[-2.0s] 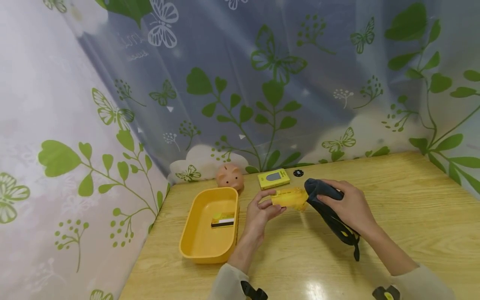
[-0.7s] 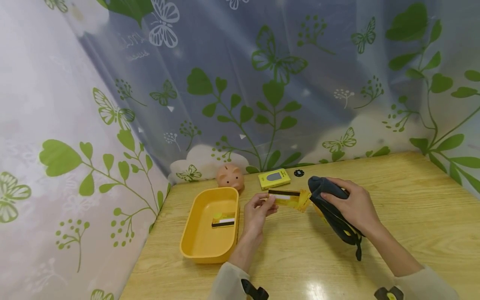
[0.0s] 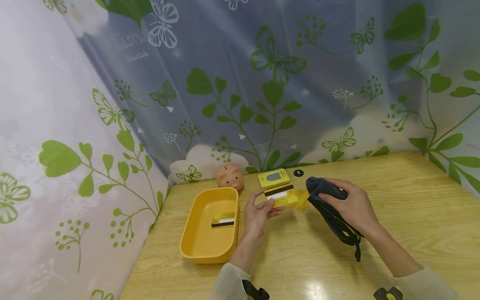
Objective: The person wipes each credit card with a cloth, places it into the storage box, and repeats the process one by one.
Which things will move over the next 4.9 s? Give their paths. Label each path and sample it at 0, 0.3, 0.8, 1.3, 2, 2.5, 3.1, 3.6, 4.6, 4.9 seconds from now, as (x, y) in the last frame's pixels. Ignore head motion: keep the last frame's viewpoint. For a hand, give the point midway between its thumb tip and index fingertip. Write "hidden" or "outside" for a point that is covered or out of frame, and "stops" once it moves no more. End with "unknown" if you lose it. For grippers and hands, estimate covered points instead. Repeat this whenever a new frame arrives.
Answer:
dark blue cloth: (331, 208) (327, 208) (310, 212) (297, 216) (314, 213) (321, 207) (298, 217) (310, 215) (322, 209) (305, 215)
left hand: (269, 191) (271, 192) (279, 195) (279, 200) (277, 199) (276, 199) (279, 198) (279, 200) (277, 200) (281, 201)
right hand: (318, 185) (314, 185) (297, 189) (284, 197) (302, 192) (307, 186) (283, 200) (295, 196) (307, 188) (290, 195)

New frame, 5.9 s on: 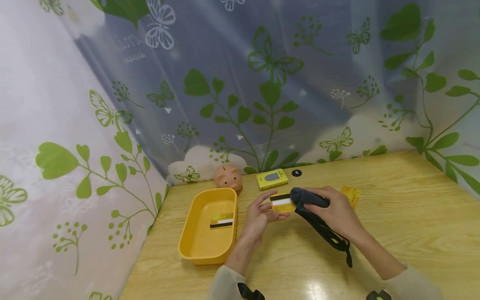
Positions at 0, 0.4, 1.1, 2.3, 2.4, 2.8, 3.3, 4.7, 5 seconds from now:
dark blue cloth: (317, 214) (326, 212) (330, 212) (359, 213) (361, 213) (361, 212) (362, 213) (345, 201) (342, 202)
yellow credit card: (284, 203) (279, 199) (248, 195) (219, 217) stops
left hand: (276, 200) (268, 198) (239, 193) (211, 211) (211, 210) (210, 209) (216, 199) (279, 194) (291, 197)
right hand: (302, 195) (310, 192) (314, 191) unknown

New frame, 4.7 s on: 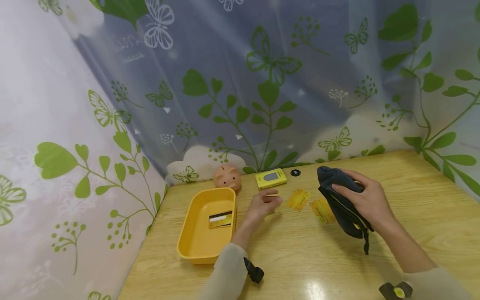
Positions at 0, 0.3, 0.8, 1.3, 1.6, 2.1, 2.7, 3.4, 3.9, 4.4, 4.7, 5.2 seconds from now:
dark blue cloth: (343, 201) (340, 201) (342, 202) (346, 202) (346, 203) (345, 202) (342, 204) (331, 206) (307, 216) (299, 220) (307, 221) (320, 218)
yellow credit card: (299, 200) (299, 200) (298, 198) (298, 198) (296, 199) (291, 197) (288, 195) (288, 198) (279, 202) (279, 204) (279, 205) (285, 204)
left hand: (278, 193) (289, 197) (294, 197) (291, 199) (291, 202) (285, 195) (282, 192) (280, 194) (282, 201) stops
right hand: (332, 175) (329, 175) (330, 176) (334, 177) (335, 177) (334, 177) (331, 179) (320, 180) (292, 194) (285, 201) (293, 201) (306, 197)

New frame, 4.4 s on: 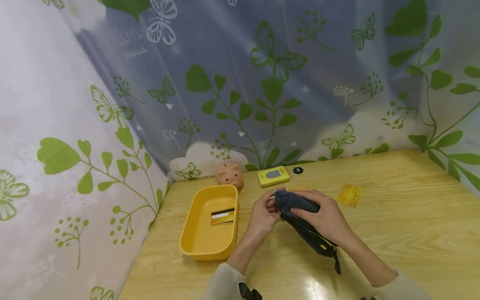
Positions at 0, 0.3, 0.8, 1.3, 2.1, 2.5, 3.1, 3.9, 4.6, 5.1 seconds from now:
dark blue cloth: (302, 218) (310, 220) (323, 216) (326, 213) (297, 219) (303, 216) (318, 212) (315, 214) (296, 220) (311, 218)
right hand: (288, 199) (296, 199) (309, 195) (312, 190) (284, 198) (290, 196) (305, 190) (301, 192) (282, 202) (296, 197)

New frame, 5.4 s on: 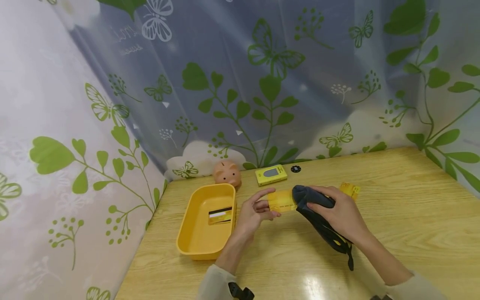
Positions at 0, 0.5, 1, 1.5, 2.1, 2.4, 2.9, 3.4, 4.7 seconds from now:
dark blue cloth: (319, 216) (326, 212) (327, 211) (327, 210) (328, 211) (328, 210) (318, 212) (302, 217) (301, 217)
yellow credit card: (283, 201) (282, 201) (285, 200) (284, 204) (282, 204) (279, 200) (280, 199) (273, 200) (273, 201)
right hand: (305, 193) (312, 189) (313, 188) (313, 187) (314, 186) (314, 185) (305, 188) (288, 194) (287, 196)

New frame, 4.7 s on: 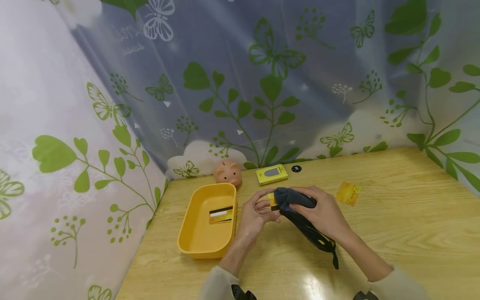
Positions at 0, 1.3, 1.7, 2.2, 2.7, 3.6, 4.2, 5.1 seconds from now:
dark blue cloth: (301, 217) (303, 212) (290, 218) (300, 218) (309, 216) (321, 209) (300, 220) (334, 216)
yellow credit card: (274, 201) (278, 201) (279, 201) (279, 201) (280, 202) (285, 201) stops
right hand: (288, 195) (291, 191) (275, 199) (286, 198) (295, 195) (306, 188) (285, 201) (318, 193)

